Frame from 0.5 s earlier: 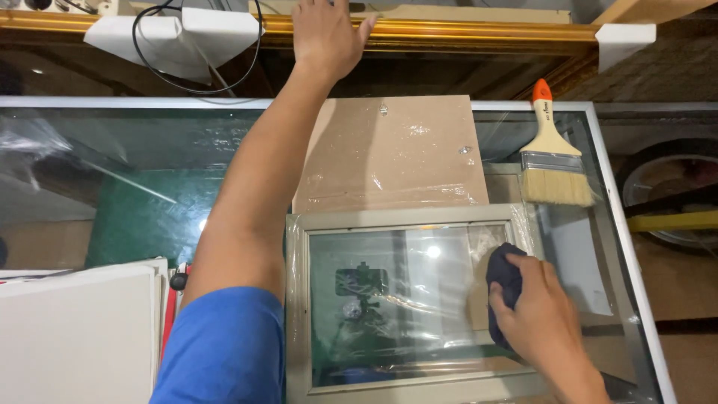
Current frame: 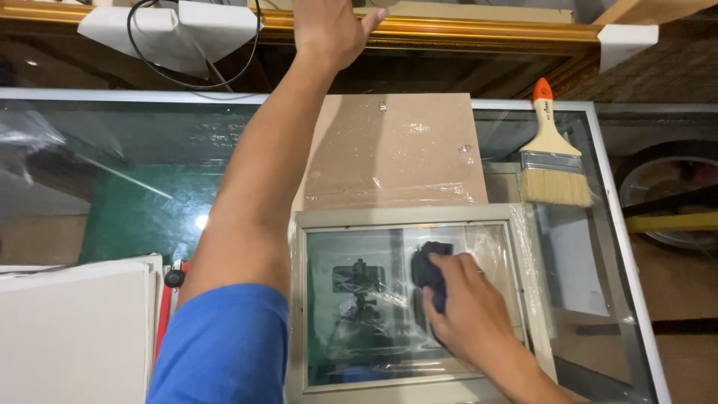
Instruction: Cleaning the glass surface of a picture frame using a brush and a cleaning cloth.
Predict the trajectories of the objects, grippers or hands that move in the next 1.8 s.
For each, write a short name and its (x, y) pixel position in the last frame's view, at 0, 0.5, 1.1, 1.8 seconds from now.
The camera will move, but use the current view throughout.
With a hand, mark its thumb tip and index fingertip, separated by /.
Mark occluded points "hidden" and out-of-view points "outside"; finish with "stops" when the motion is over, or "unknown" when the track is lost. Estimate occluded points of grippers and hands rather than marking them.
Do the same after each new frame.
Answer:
dark blue cleaning cloth: (433, 276) (441, 276) (444, 276) (361, 267)
left hand: (381, 9)/(335, 22) (378, 0)/(333, 20) (380, 1)/outside (311, 211)/(293, 208)
right hand: (429, 294)/(436, 258) (436, 294)/(445, 260) (438, 294)/(448, 259) (359, 292)/(361, 254)

